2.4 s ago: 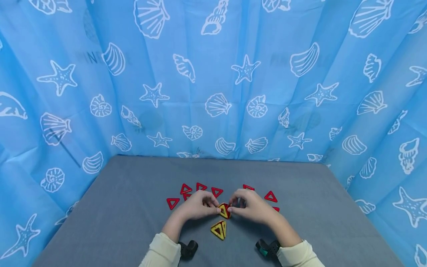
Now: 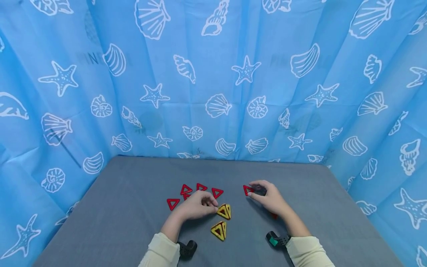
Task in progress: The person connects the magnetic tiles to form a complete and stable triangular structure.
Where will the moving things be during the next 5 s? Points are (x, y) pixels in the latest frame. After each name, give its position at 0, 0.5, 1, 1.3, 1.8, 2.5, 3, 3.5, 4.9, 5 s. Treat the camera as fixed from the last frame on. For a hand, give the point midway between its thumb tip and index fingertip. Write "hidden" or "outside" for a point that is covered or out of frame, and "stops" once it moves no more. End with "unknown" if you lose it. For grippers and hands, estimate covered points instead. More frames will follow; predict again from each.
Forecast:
red triangular magnetic tile: (217, 193) (217, 193) (217, 193) (218, 193) (218, 193) (219, 194) (222, 197) (227, 199) (233, 203) (233, 203)
red triangular magnetic tile: (248, 190) (249, 191) (247, 194) (247, 195) (246, 196) (244, 197) (242, 198) stops
left hand: (221, 209) (221, 205) (216, 195) (219, 194) (220, 195) (220, 196) (223, 198) (227, 200) (231, 207) (231, 207)
right hand: (253, 189) (252, 191) (253, 194) (252, 196) (251, 198) (250, 198) (247, 199) stops

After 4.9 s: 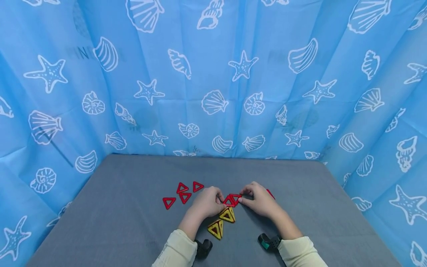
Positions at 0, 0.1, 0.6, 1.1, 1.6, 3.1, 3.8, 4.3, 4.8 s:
red triangular magnetic tile: (230, 201) (230, 201) (230, 202) (228, 201) (226, 204) (219, 201) (224, 200) (228, 202) (229, 203)
red triangular magnetic tile: (236, 198) (236, 198) (236, 198) (232, 197) (227, 200) (216, 194) (220, 193) (224, 195) (225, 196)
red triangular magnetic tile: (270, 194) (270, 194) (270, 194) (270, 194) (270, 194) (266, 196) (248, 195) (239, 199) (236, 201)
left hand: (228, 206) (228, 206) (229, 206) (230, 199) (231, 201) (218, 196) (222, 198) (226, 200) (227, 200)
right hand: (244, 198) (244, 198) (244, 198) (238, 197) (234, 200) (272, 197) (253, 197) (244, 200) (244, 202)

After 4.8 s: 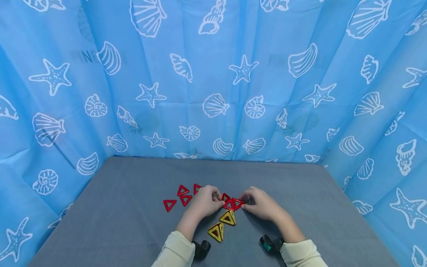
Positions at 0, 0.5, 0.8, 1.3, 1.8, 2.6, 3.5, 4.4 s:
left hand: (227, 202) (227, 202) (227, 203) (228, 203) (229, 204) (230, 204) (233, 208) (233, 209)
right hand: (245, 204) (245, 205) (246, 207) (245, 201) (242, 199) (238, 201) (236, 201) (254, 195)

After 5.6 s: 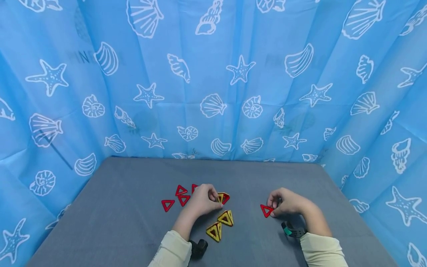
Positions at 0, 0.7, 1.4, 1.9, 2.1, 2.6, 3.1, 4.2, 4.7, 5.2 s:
red triangular magnetic tile: (220, 198) (222, 200) (227, 201) stops
red triangular magnetic tile: (223, 196) (225, 197) (227, 199) (229, 200) (229, 201) (230, 202) (230, 202) (230, 205) (230, 205) hidden
red triangular magnetic tile: (266, 211) (248, 205) (238, 202) (236, 202) (236, 203) (236, 202) (234, 202) (232, 206) (232, 206) hidden
left hand: (224, 202) (225, 200) (226, 203) (229, 204) (229, 203) (229, 203) (230, 204) (211, 193) (192, 193) (186, 198)
right hand: (276, 213) (256, 207) (245, 204) (245, 204) (245, 204) (242, 200) (240, 199) (231, 197) (206, 187) (196, 185)

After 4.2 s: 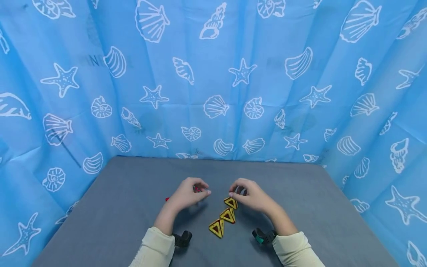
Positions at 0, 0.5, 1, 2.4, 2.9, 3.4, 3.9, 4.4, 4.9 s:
red triangular magnetic tile: (198, 188) (198, 188) (197, 188) (200, 197) stops
red triangular magnetic tile: hidden (187, 198) (188, 196) (191, 200) stops
red triangular magnetic tile: (167, 200) hidden hidden hidden hidden hidden hidden (172, 199) (177, 196)
left hand: (214, 191) (195, 191) (189, 196) (193, 200) (195, 201) (196, 201) (194, 199) (175, 200) (181, 199)
right hand: (233, 194) (208, 185) (199, 183) (205, 197) (206, 198) (207, 198) (203, 197) stops

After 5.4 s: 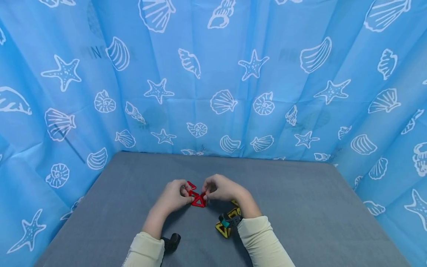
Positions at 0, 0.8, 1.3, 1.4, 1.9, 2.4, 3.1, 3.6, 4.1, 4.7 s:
red triangular magnetic tile: (198, 202) (200, 203) (200, 203) (200, 203) (201, 203) (200, 203) (203, 201) (205, 202) stops
red triangular magnetic tile: (193, 196) (199, 199) (201, 198) (201, 198) (201, 199) (202, 198) (206, 197) stops
red triangular magnetic tile: (190, 185) (190, 185) (190, 185) (190, 185) (190, 185) (190, 185) (190, 185) (192, 188) (193, 191) (196, 199)
left hand: (196, 196) (202, 199) (202, 201) (202, 201) (203, 202) (199, 198) (198, 189) (197, 187) (196, 193) (200, 201)

